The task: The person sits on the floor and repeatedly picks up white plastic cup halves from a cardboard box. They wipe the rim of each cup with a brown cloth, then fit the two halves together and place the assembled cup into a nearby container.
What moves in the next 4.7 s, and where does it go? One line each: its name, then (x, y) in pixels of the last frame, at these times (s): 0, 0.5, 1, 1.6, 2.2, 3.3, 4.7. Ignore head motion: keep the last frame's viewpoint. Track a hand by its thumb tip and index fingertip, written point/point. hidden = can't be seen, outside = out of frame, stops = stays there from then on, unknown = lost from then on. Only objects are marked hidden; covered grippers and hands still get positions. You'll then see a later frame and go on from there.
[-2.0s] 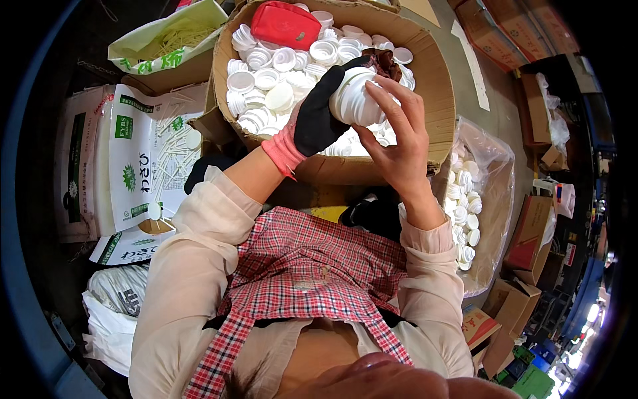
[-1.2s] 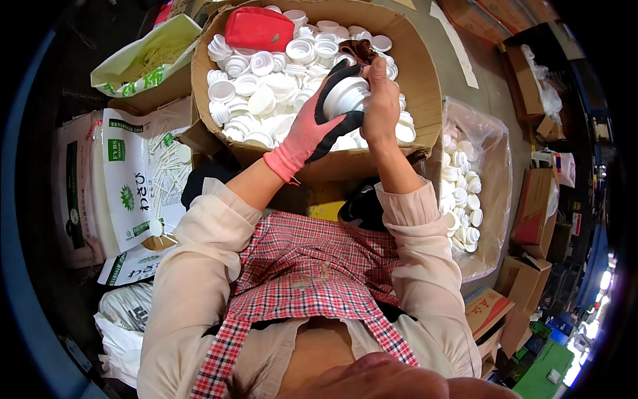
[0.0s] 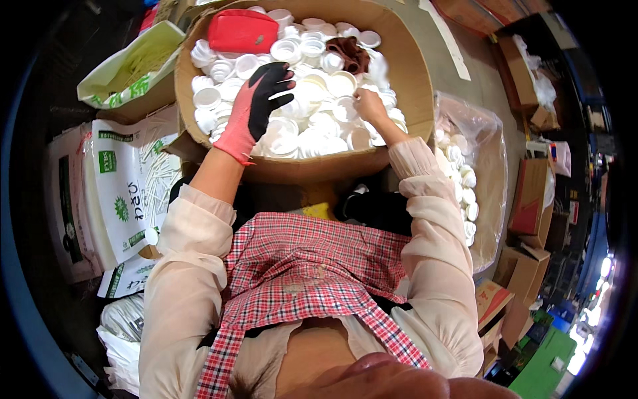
white ribbed cup half: hidden hidden (350, 109) (336, 86) (364, 88) (319, 94) (371, 94)
shallow cream cup half: hidden (266, 86) (299, 81) (308, 92) (312, 86) (302, 96) (356, 90)
left hand: (273, 72)/(285, 67) (251, 73)/(265, 68) (255, 69)/(289, 63) (287, 79)/(311, 72) (318, 90)/(322, 62) (325, 112)/(320, 67) (317, 94)/(331, 94)
right hand: (353, 103)/(355, 96) (363, 79)/(367, 79) (347, 121)/(353, 104) (363, 79)/(353, 65) (346, 118)/(371, 64) (324, 121)/(318, 81) (376, 101)/(376, 88)

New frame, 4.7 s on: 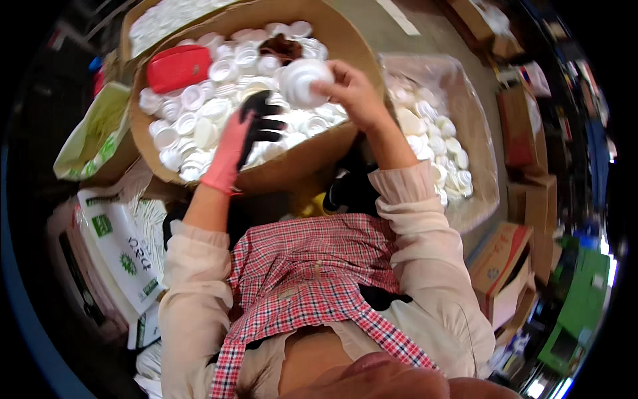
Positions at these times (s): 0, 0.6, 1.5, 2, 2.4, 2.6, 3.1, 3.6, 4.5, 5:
white ribbed cup half: hidden hidden (224, 131) (275, 82) (288, 88) (288, 82) (251, 105) (238, 114) (244, 106) (274, 109)
shallow cream cup half: hidden hidden (216, 103) (213, 98) (217, 97) (215, 95) (229, 104) (226, 105) (230, 109) (259, 111)
left hand: (253, 102)/(271, 96) (185, 93)/(198, 84) (187, 99)/(215, 81) (171, 96)/(207, 64) (183, 94)/(209, 68) (186, 95)/(222, 71) (198, 97)/(229, 71) (221, 114)/(231, 82) (253, 116)/(243, 78) (273, 127)/(255, 103)
right hand: (314, 87)/(313, 75) (395, 76)/(395, 78) (240, 142)/(226, 110) (275, 104)/(272, 52) (319, 94)/(288, 59) (317, 84)/(291, 50) (259, 136)/(253, 82) (256, 135)/(233, 103) (254, 129)/(242, 77) (292, 57)/(266, 92)

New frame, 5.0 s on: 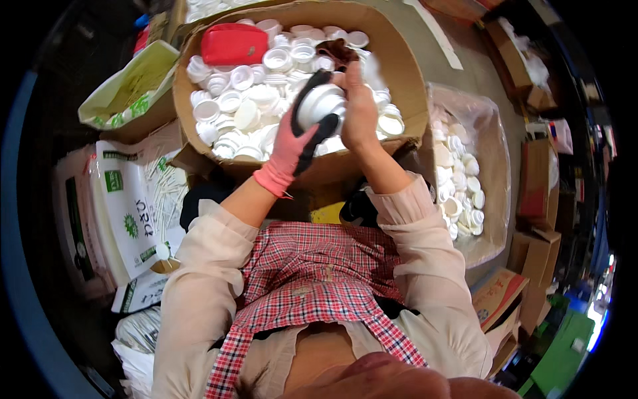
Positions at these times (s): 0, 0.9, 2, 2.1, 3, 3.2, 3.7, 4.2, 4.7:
white ribbed cup half: hidden hidden (324, 94) (345, 80) (316, 134) (326, 98) (311, 101) (309, 97) (331, 100)
shallow cream cup half: hidden hidden (278, 99) (283, 96) (292, 84) (299, 93) (296, 104) (294, 101) (316, 104)
left hand: (320, 125)/(304, 98) (275, 81)/(288, 77) (244, 77)/(293, 65) (243, 70)/(292, 55) (282, 82)/(298, 63) (309, 99)/(311, 70) (323, 119)/(307, 76) (319, 101)/(317, 78) (335, 119)/(320, 78)
right hand: (356, 63)/(320, 90) (382, 131)/(387, 123) (331, 112)/(336, 84) (344, 104)/(352, 61) (331, 159)/(312, 112) (328, 130)/(335, 77) (324, 127)/(313, 86) (319, 127)/(310, 87) (356, 64)/(329, 84)

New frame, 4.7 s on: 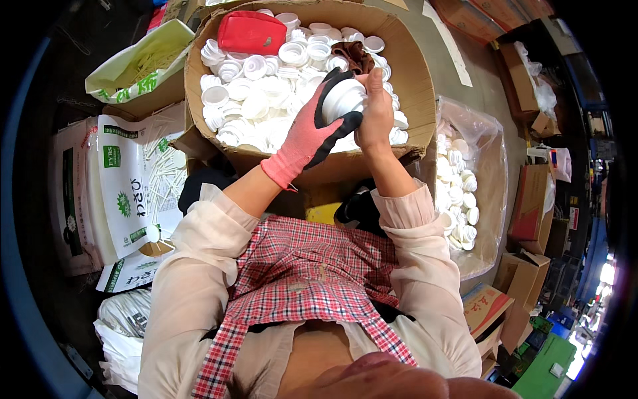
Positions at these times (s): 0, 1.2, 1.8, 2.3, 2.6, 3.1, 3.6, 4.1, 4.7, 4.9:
white ribbed cup half: hidden hidden hidden hidden (256, 106) (334, 89) (333, 126) (358, 108) (315, 127) (355, 92)
shallow cream cup half: hidden hidden (218, 75) (217, 67) (219, 59) (285, 72) (313, 76) (284, 84) (276, 70) (274, 75)
left hand: (349, 120)/(340, 78) (197, 50)/(209, 39) (229, 77)/(227, 67) (211, 67)/(216, 58) (196, 57)/(222, 40) (289, 102)/(274, 63) (291, 66)/(306, 47) (243, 50)/(302, 41) (248, 56)/(280, 35) (253, 65)/(286, 40)
right hand: (379, 70)/(348, 86) (440, 123)/(443, 118) (271, 94)/(267, 92) (260, 100)/(258, 81) (266, 100)/(254, 91) (319, 120)/(329, 68) (344, 147)/(325, 114) (356, 139)/(357, 84) (322, 159)/(317, 99) (364, 131)/(366, 66)

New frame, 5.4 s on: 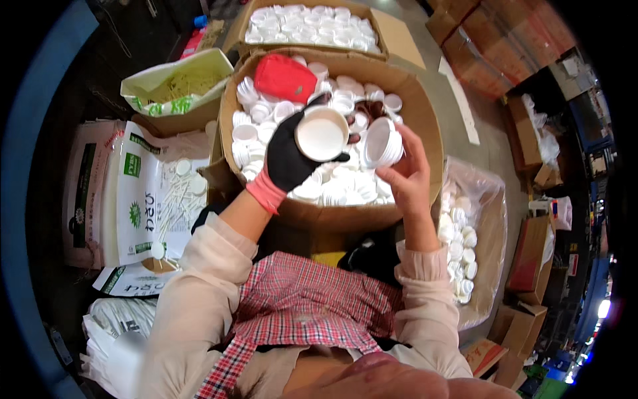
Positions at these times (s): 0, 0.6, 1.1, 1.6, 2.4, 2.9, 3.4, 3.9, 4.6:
white ribbed cup half: (382, 144) (345, 147) (345, 146) (359, 157) (452, 261) hidden hidden hidden hidden
shallow cream cup half: (322, 135) (330, 141) (331, 142) (343, 155) (446, 260) hidden hidden hidden hidden
shallow cream cup half: hidden hidden hidden hidden hidden hidden (220, 174) (184, 150) (215, 136)
left hand: (327, 131)/(336, 103) (344, 159)/(346, 121) (335, 140)/(344, 116) (361, 169)/(360, 127) (337, 143)/(344, 137) (171, 113)/(184, 101) (213, 197)/(209, 172) (195, 161)/(187, 153) (228, 145)/(223, 134)
right hand: (376, 173)/(393, 126) (342, 173)/(357, 133) (343, 172)/(356, 133) (398, 128)/(362, 130) (460, 246)/(456, 249) (417, 207)/(416, 200) (317, 217)/(319, 198) (315, 218)/(319, 200) (322, 225)/(323, 204)

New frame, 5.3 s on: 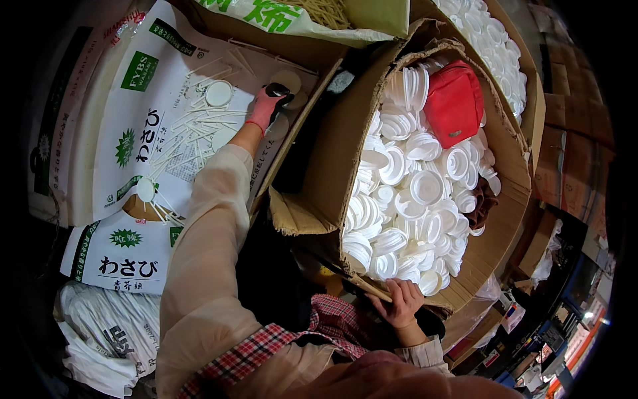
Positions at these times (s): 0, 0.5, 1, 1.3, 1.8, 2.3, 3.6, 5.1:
brown cloth: (481, 202) (481, 202) (481, 202) (481, 202) (481, 202) (481, 202) (492, 206) (469, 320)
shallow cream cup half: (285, 83) (423, 241) (395, 220) (395, 220) (395, 220) (395, 220) hidden hidden
shallow cream cup half: (286, 80) (433, 192) (423, 185) (423, 185) (423, 185) (423, 185) hidden hidden
shallow cream cup half: (277, 125) (277, 125) (223, 140) (224, 132) (154, 162) (200, 103) (490, 279) (474, 332)
left hand: (287, 93)/(283, 89) (325, 139)/(342, 120) (264, 138)/(258, 110) (237, 138)/(218, 118) (169, 152)/(142, 151) (211, 112)/(192, 90) (501, 254)/(501, 229) (475, 315)/(492, 307)
right hand: (374, 294)/(389, 280) (373, 293)/(390, 282) (375, 294)/(390, 282) (375, 291)/(391, 281) (377, 290)/(393, 280) (378, 296)/(391, 284) (491, 223)/(499, 217) (473, 318)/(489, 318)

